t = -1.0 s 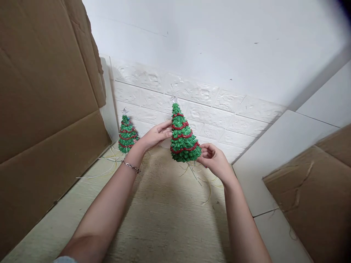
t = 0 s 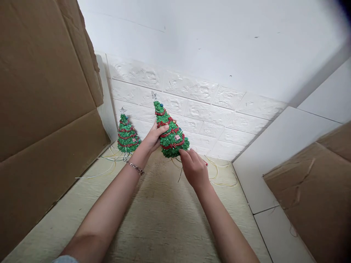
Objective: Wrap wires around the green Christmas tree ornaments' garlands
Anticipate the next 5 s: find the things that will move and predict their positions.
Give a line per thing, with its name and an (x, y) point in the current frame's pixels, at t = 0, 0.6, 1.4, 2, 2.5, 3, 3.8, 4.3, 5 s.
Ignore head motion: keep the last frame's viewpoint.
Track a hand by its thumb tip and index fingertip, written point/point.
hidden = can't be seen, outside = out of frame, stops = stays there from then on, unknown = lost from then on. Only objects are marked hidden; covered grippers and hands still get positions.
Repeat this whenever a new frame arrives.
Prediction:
green Christmas tree ornament with red garland: (170, 134) (162, 128) (161, 130) (177, 154) (175, 155) (171, 145) (172, 141) (174, 141) (173, 136)
thin yellow and white wire: (212, 167) (212, 163) (212, 159) (211, 141) (207, 138) (222, 163) (191, 156) (192, 156) (192, 165)
left hand: (169, 126)/(170, 120) (159, 116)/(161, 115) (157, 114)/(164, 116) (178, 144)/(190, 143) (179, 147)/(189, 145) (177, 136)/(179, 136) (178, 131)/(178, 133) (180, 131)/(180, 134) (180, 124)/(177, 128)
right hand: (184, 155)/(176, 151) (200, 147)/(195, 144) (205, 152)/(205, 155) (201, 145)/(192, 135) (218, 139)/(216, 132) (228, 141)/(234, 129) (188, 154)/(186, 158) (189, 153)/(188, 157) (191, 151)/(184, 151)

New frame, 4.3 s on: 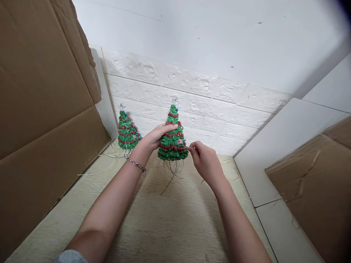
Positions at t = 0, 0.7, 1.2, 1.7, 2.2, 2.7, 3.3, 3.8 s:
green Christmas tree ornament with red garland: (173, 137) (173, 131) (172, 128) (176, 131) (172, 129) (177, 133) (172, 129) (170, 129)
thin yellow and white wire: (192, 151) (192, 160) (192, 152) (196, 144) (200, 141) (195, 141) (199, 139) (204, 137)
left hand: (179, 126)/(180, 129) (179, 118)/(176, 123) (176, 114)/(174, 118) (183, 118)/(179, 122) (176, 114)/(174, 119) (184, 120)/(181, 124) (175, 114)/(173, 118) (177, 116)/(173, 119)
right hand: (190, 148)/(188, 152) (191, 146)/(184, 146) (195, 145)/(188, 136) (200, 142)/(194, 144) (199, 142)/(199, 133) (196, 144)/(193, 142) (203, 149)/(201, 148) (214, 142)/(206, 137)

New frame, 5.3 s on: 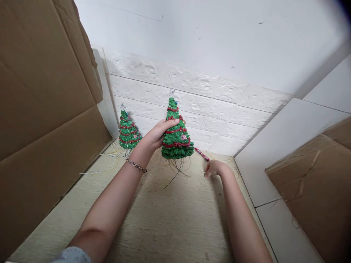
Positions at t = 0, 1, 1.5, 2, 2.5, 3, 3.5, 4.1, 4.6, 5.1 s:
green Christmas tree ornament with red garland: (176, 134) (180, 149) (182, 157) (184, 151) (177, 136) (172, 132) (174, 132) (177, 132) stops
thin yellow and white wire: (207, 172) (196, 138) (203, 130) (226, 133) (226, 139) (182, 151) (181, 153) (184, 151) stops
right hand: (209, 177)/(209, 174) (199, 143)/(190, 128) (212, 137)/(193, 127) (250, 129)/(251, 125) (229, 130)/(233, 128) (183, 150)/(179, 157) (180, 151)/(179, 162) (185, 150)/(183, 161) (187, 152)/(186, 159) (184, 152)/(183, 158)

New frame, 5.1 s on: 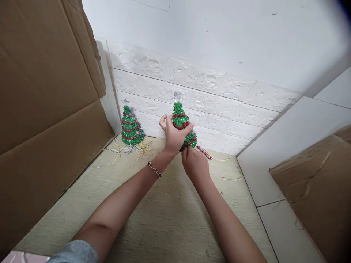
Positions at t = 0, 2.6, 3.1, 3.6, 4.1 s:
green Christmas tree ornament with red garland: (183, 130) (178, 126) (177, 126) (183, 131) (179, 126)
thin yellow and white wire: (187, 149) (185, 152) (169, 154) (164, 155) (204, 147)
left hand: (193, 126)/(177, 117) (188, 119)/(172, 113) (173, 109)/(173, 114) (178, 114)/(181, 121) (170, 110)/(173, 116)
right hand: (186, 150)/(186, 156) (188, 146)/(185, 149) (231, 134)/(219, 141) (197, 143)/(195, 138) (218, 137)/(217, 142)

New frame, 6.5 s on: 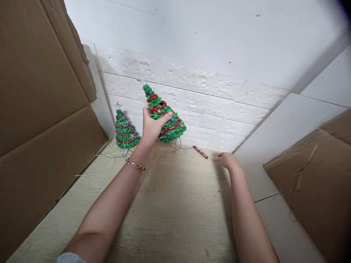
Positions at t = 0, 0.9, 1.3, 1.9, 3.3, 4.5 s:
green Christmas tree ornament with red garland: (163, 117) (177, 130) (187, 144) (182, 136) (184, 154) (179, 139)
thin yellow and white wire: (218, 157) (230, 125) (204, 145) (204, 151) (236, 156) (233, 163)
left hand: (172, 114)/(157, 105) (185, 127)/(180, 121) (188, 136)/(193, 138) (184, 129)/(188, 130) (188, 147)/(201, 145) (186, 135)/(187, 134)
right hand: (220, 160)/(216, 159) (224, 129)/(216, 129) (196, 139)/(195, 146) (195, 150)/(200, 158) (199, 140)/(197, 143) (202, 134)/(201, 139)

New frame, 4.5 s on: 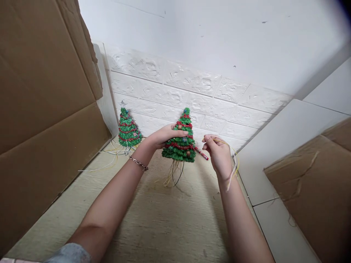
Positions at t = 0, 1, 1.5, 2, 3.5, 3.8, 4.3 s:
green Christmas tree ornament with red garland: (182, 139) (180, 131) (179, 132) (180, 131) (176, 128) stops
thin yellow and white wire: (235, 164) (200, 162) (197, 164) (200, 168) (193, 154) (189, 146) hidden
left hand: (189, 135)/(189, 134) (192, 127)/(184, 124) (190, 128)/(182, 124) (190, 127)/(181, 122) (187, 124)/(177, 120) stops
right hand: (205, 135)/(203, 140) (196, 142)/(194, 146) (193, 144)/(189, 146) (197, 144)/(190, 141) (186, 147)/(188, 146) (185, 146)/(187, 145) (186, 149)/(185, 146)

